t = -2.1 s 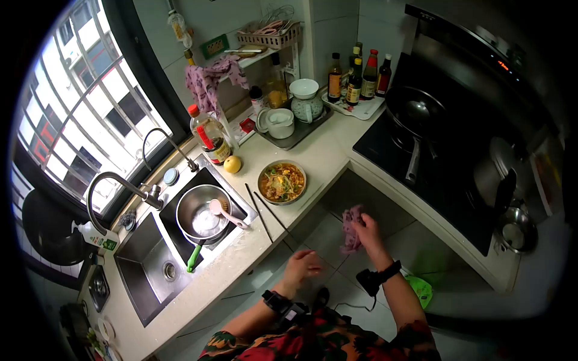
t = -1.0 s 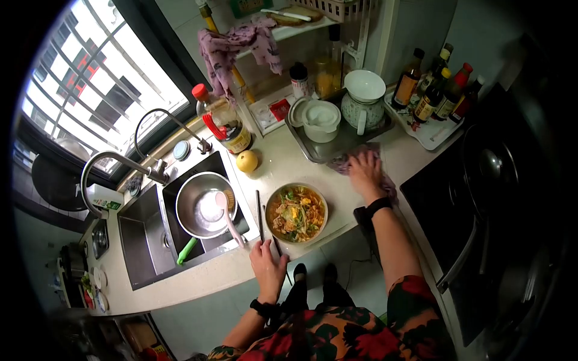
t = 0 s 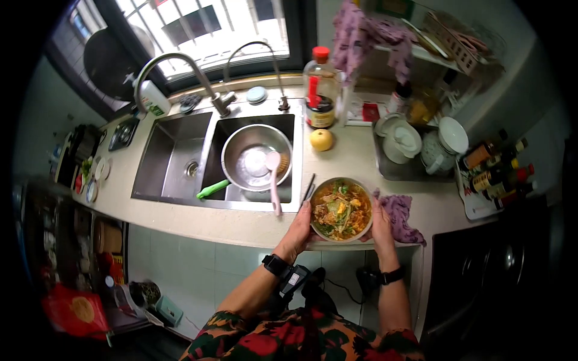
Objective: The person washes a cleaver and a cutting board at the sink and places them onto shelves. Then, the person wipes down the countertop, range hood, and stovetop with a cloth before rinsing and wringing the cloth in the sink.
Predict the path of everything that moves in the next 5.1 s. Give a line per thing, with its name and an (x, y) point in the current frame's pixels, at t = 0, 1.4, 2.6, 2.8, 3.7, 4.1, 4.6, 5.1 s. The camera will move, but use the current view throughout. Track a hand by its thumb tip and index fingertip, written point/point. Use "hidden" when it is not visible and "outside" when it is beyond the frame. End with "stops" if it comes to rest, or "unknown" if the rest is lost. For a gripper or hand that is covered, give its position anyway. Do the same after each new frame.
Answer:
purple cleaning cloth: (399, 218) (399, 218) (377, 193) (364, 180) (434, 201) (447, 212) (457, 255) (434, 330)
bowl of noodles: (340, 210) (107, 194) (115, 197) (115, 197) hidden hidden hidden hidden
left hand: (307, 200)/(323, 201) (111, 198)/(119, 198) (312, 254)/(318, 242) (345, 204)/(348, 188) (417, 215)/(423, 201) (432, 218)/(435, 214) (439, 266)/(448, 260) (418, 333)/(428, 334)
right hand: (378, 200)/(369, 195) (122, 182)/(126, 186) (355, 204)/(363, 190) (345, 204)/(347, 189) (423, 211)/(425, 199) (439, 217)/(439, 216) (444, 269)/(454, 263) (420, 340)/(429, 337)

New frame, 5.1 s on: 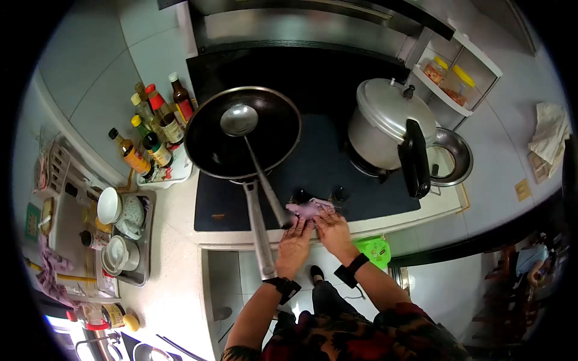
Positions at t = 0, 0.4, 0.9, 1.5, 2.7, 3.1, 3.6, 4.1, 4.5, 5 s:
purple cleaning cloth: (310, 208) (384, 189) (392, 161) (329, 129) (310, 72) (310, 59) (314, 53) (242, 43) (247, 61) (234, 39)
left hand: (306, 237)/(310, 222) (369, 223)/(373, 213) (358, 199)/(356, 189) (331, 214)/(327, 197) (172, 236)/(162, 206) (231, 77)/(226, 72) (300, 66)/(296, 62) (223, 65)/(224, 63) (249, 84)/(243, 80) (217, 72)/(216, 69)
right hand: (320, 227)/(317, 216) (380, 221)/(379, 212) (368, 189)/(363, 182) (326, 131)/(327, 129) (322, 70)/(318, 71) (315, 63)/(310, 64) (322, 68)/(321, 64) (259, 65)/(246, 56) (256, 84)/(250, 81) (250, 68)/(237, 60)

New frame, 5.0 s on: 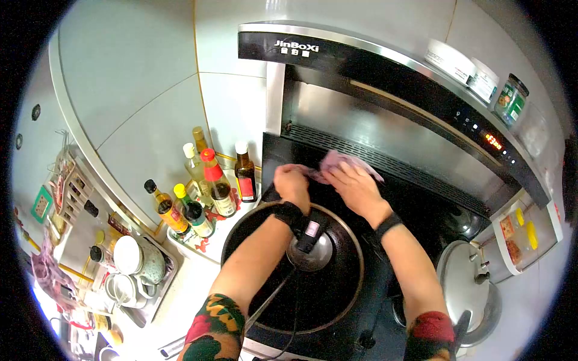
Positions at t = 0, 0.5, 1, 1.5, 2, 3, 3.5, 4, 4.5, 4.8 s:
purple cleaning cloth: (338, 164) (330, 174) (414, 195) (409, 168) (352, 144) (405, 165) (436, 181) (367, 157) (386, 84) (361, 30)
left hand: (298, 168)/(297, 163) (304, 165)/(316, 172) (407, 175)/(409, 175) (382, 170)/(372, 147) (329, 148)/(337, 131) (399, 176)/(399, 167) (443, 197)/(444, 187) (350, 156)/(353, 152) (379, 91)/(395, 63) (401, 64)/(402, 45)
right hand: (339, 186)/(327, 169) (315, 202)/(310, 190) (403, 207)/(411, 194) (393, 162)/(400, 161) (329, 148)/(329, 136) (408, 175)/(408, 166) (452, 194)/(453, 193) (382, 167)/(379, 166) (430, 116)/(423, 101) (428, 92)/(422, 63)

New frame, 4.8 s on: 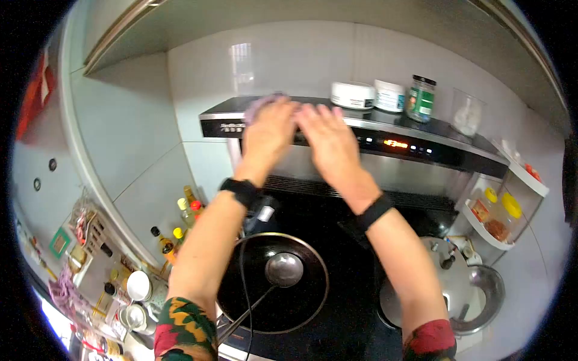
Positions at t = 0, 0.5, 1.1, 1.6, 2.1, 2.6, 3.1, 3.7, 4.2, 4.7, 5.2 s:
purple cleaning cloth: (264, 107) (249, 114) (318, 115) (456, 145) (436, 258) (379, 354) (397, 341) (358, 356) (383, 347) outside (293, 344)
steel wok lid with glass center: (476, 299) (476, 299) (476, 299) (476, 299) (476, 299) (476, 299) (476, 299) (464, 301) (469, 310) (478, 311) (369, 317)
left hand: (293, 120)/(295, 105) (252, 112)/(254, 105) (325, 111)/(322, 106) (454, 145)/(456, 136) (441, 239)/(439, 221) (375, 347)/(378, 335) (396, 356)/(400, 344) outside (387, 355)/(389, 346) outside (295, 353)/(301, 346)
right hand: (312, 133)/(304, 114) (390, 167)/(404, 146) (423, 173)/(435, 152) (459, 156)/(461, 146) (496, 227)/(494, 213) unknown

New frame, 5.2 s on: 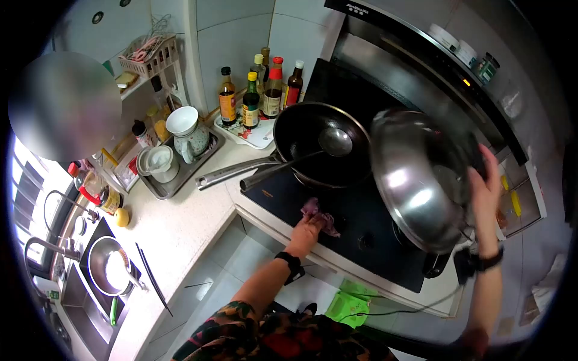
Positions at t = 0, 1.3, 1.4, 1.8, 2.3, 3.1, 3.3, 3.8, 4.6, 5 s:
purple cleaning cloth: (318, 217) (377, 195) (395, 182) (417, 142) (397, 158) (338, 208) (316, 211) (358, 226) (309, 211) (296, 196)
steel wok lid with glass center: (423, 180) (330, 143) stops
left hand: (316, 227)/(325, 221) (375, 196)/(376, 190) (393, 183)/(394, 177) (417, 149)/(420, 143) (400, 158)/(399, 155) (333, 209)/(341, 205) (309, 214)/(315, 210) (357, 239)/(363, 231) (298, 213)/(303, 204) (291, 205)/(294, 196)
right hand: (475, 171)/(480, 146) (386, 206)/(391, 198) (397, 206)/(401, 197) (387, 212)/(387, 207) (383, 226)/(384, 221) (368, 226)/(369, 221) (356, 229)/(358, 222) (369, 247)/(372, 237) (339, 248)/(338, 240) (327, 238)/(327, 224)

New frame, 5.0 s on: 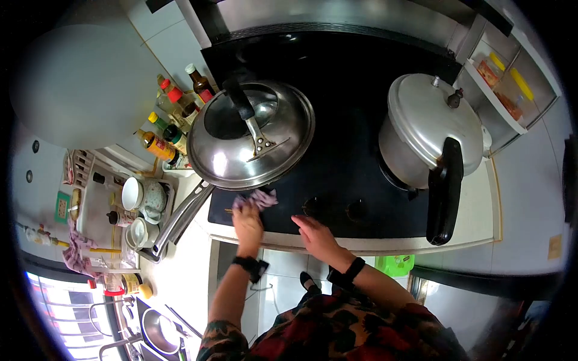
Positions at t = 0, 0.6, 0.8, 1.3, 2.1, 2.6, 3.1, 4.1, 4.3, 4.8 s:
purple cleaning cloth: (256, 199) (340, 181) (341, 161) (337, 124) (374, 177) (432, 209) (444, 168) (471, 188) (473, 211) (412, 243)
left hand: (255, 211)/(255, 200) (338, 202)/(341, 186) (338, 178)/(344, 161) (338, 140)/(335, 123) (376, 192)/(378, 180) (426, 225)/(432, 211) (443, 189)/(444, 174) (473, 201)/(472, 194) (478, 231)/(475, 222) (413, 255)/(414, 250)
right hand: (302, 231)/(295, 217) (347, 200)/(343, 185) (342, 174)/(344, 158) (336, 134)/(339, 124) (377, 193)/(375, 196) (434, 222)/(437, 214) (450, 182)/(446, 175) (475, 199)/(473, 191) (470, 225)/(471, 217) (417, 249)/(417, 243)

